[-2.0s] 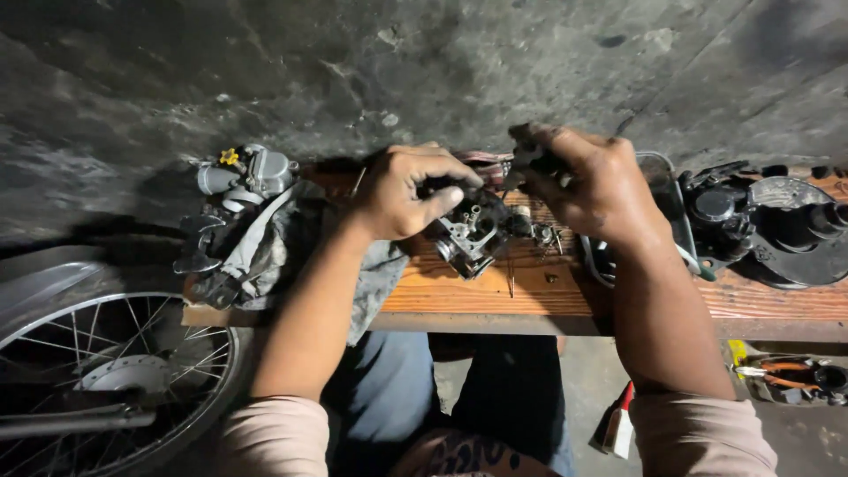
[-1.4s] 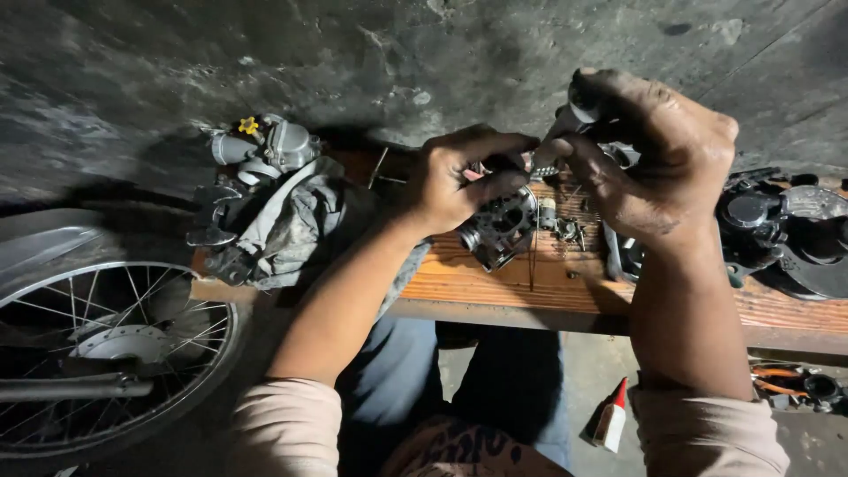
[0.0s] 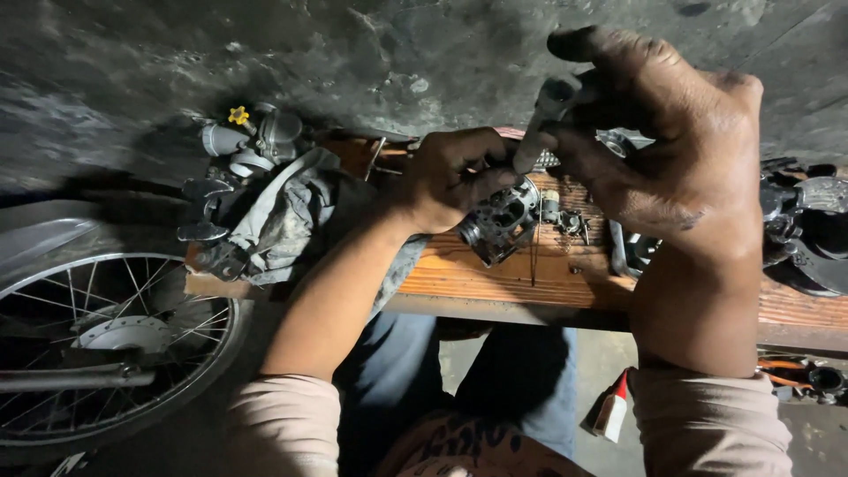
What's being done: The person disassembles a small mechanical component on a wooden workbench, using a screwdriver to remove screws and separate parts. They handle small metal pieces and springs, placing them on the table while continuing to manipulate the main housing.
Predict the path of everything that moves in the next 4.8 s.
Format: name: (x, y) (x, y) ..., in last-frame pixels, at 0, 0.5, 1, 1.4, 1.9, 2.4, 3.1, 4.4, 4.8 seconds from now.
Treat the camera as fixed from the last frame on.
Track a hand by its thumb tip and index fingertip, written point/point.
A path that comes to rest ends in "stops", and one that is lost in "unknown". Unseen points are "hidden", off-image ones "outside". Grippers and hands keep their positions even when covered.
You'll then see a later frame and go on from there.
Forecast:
left hand: (515, 178)/(515, 170) (511, 181)/(510, 175) (514, 183)/(512, 173) (513, 182)/(514, 170) (511, 183)/(515, 176) (507, 186)/(504, 177) (515, 191)/(507, 177) (523, 200)/(502, 179) (522, 197)/(516, 178)
right hand: (541, 121)/(565, 58) (535, 134)/(551, 82) (542, 129)/(551, 96) (535, 132)/(546, 90) (522, 136)/(540, 87) (539, 122)/(538, 90) (535, 143)/(541, 113) (537, 123)/(554, 85) (549, 130)/(561, 92)

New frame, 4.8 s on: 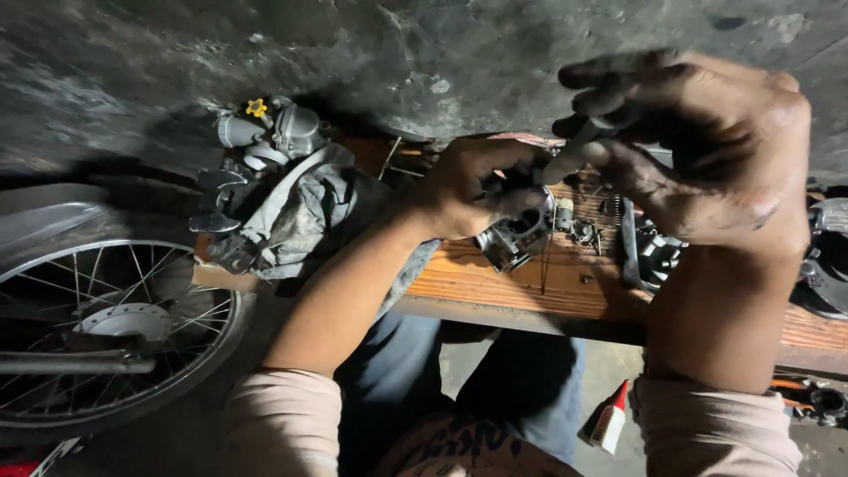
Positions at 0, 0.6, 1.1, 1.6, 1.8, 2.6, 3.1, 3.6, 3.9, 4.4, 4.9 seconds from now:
gray screwdriver: (572, 154) (562, 144) (568, 154) (571, 136) (569, 145) (561, 142) (577, 145) (583, 147) (585, 148) (582, 155) (581, 162)
left hand: (542, 206)/(535, 186) (543, 201)/(518, 190) (542, 198)/(554, 172) (542, 198)/(524, 186) (544, 199)/(522, 187) (542, 203)/(530, 182) (538, 202)/(538, 186) (493, 256)/(527, 166) (499, 262)/(527, 170) (500, 261)/(530, 181) (500, 262)/(529, 180)
right hand: (578, 141)/(592, 103) (569, 124)/(573, 87) (576, 133)/(586, 119) (562, 134)/(592, 82) (572, 112)/(589, 100) (569, 139)/(593, 112) (583, 124)/(604, 118) (584, 126)/(607, 106) (586, 125)/(599, 110) (579, 141)/(596, 122) (590, 163)/(590, 137)

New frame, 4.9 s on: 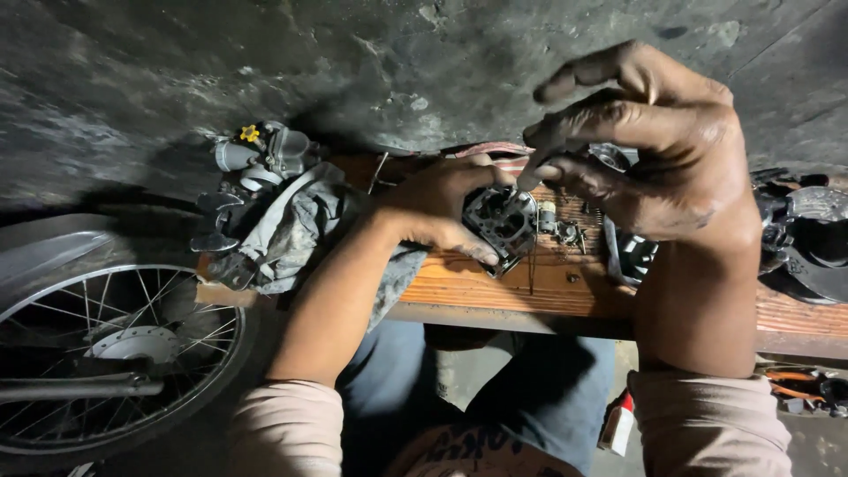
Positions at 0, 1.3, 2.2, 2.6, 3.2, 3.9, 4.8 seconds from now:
open metal carburetor body: (501, 228) (516, 232) (515, 233) (512, 234) (518, 229) stops
gray screwdriver: (538, 166) (555, 171) (565, 152) (557, 154) (567, 143) (570, 138) (572, 145)
left hand: (486, 265)/(510, 186) (506, 223)/(544, 151) (544, 192)/(560, 164) (548, 202)/(557, 137) (546, 166)/(563, 156) (549, 166)/(564, 160) (553, 196)/(564, 158)
right hand: (546, 166)/(545, 143) (558, 169)/(548, 128) (558, 165)/(548, 107) (552, 162)/(543, 110) (578, 139)/(570, 99) (569, 136)/(575, 95) (564, 140)/(575, 108)

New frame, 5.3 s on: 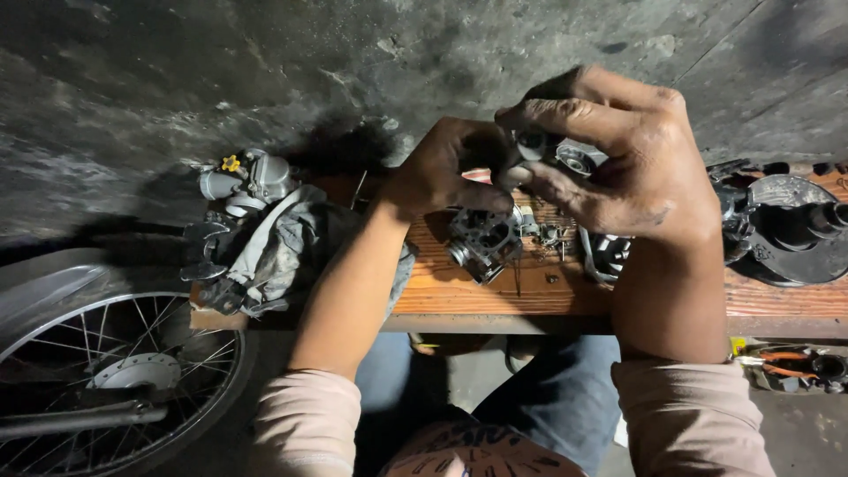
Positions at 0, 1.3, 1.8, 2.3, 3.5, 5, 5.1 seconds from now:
open metal carburetor body: (484, 241) (484, 241) (480, 240) (488, 242) (501, 259) stops
gray screwdriver: (519, 159) (524, 160) (536, 158) (555, 152) (701, 103) (617, 133) (589, 140)
left hand: (509, 206)/(515, 181) (514, 207)/(517, 172) (490, 225)/(511, 194) (475, 233)/(493, 204) (580, 230)/(588, 232) (525, 196)/(535, 179) (520, 201)/(521, 180)
right hand: (533, 165)/(518, 121) (515, 169)/(512, 122) (540, 142)/(531, 101) (550, 141)/(559, 89) (790, 81)/(754, 68) (629, 110)/(657, 67) (592, 115)/(613, 73)

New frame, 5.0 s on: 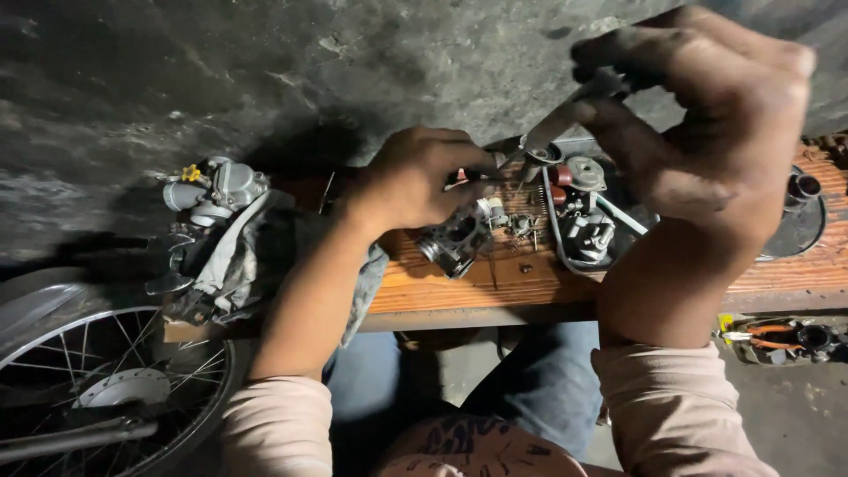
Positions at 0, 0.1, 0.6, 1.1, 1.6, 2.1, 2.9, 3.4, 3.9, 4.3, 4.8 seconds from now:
open metal carburetor body: (454, 238) (454, 238) (454, 238) (436, 231) (450, 231) (440, 219) (424, 213) (407, 200) (349, 201) (387, 242) (416, 261)
gray screwdriver: (559, 119) (535, 128) (491, 156) (498, 157) (509, 158) (549, 138) (542, 143) (534, 139) (471, 175) (479, 205) (473, 221)
left hand: (490, 188)/(499, 170) (484, 193)/(484, 172) (465, 207)/(469, 179) (448, 246)/(475, 195) (434, 264)/(480, 208) (418, 239)/(464, 179) (397, 208)/(457, 170) (389, 205)/(438, 147) (333, 200)/(403, 148) (398, 254)/(450, 191) (422, 284)/(457, 230)
right hand: (566, 95)/(594, 49) (534, 102)/(552, 58) (486, 146)/(489, 118) (485, 142)/(495, 96) (499, 138)/(502, 93) (562, 83)/(581, 65) (546, 101)/(564, 76) (532, 91)/(546, 69) (479, 187)/(463, 165) (493, 212)/(475, 193) (479, 223)/(478, 210)

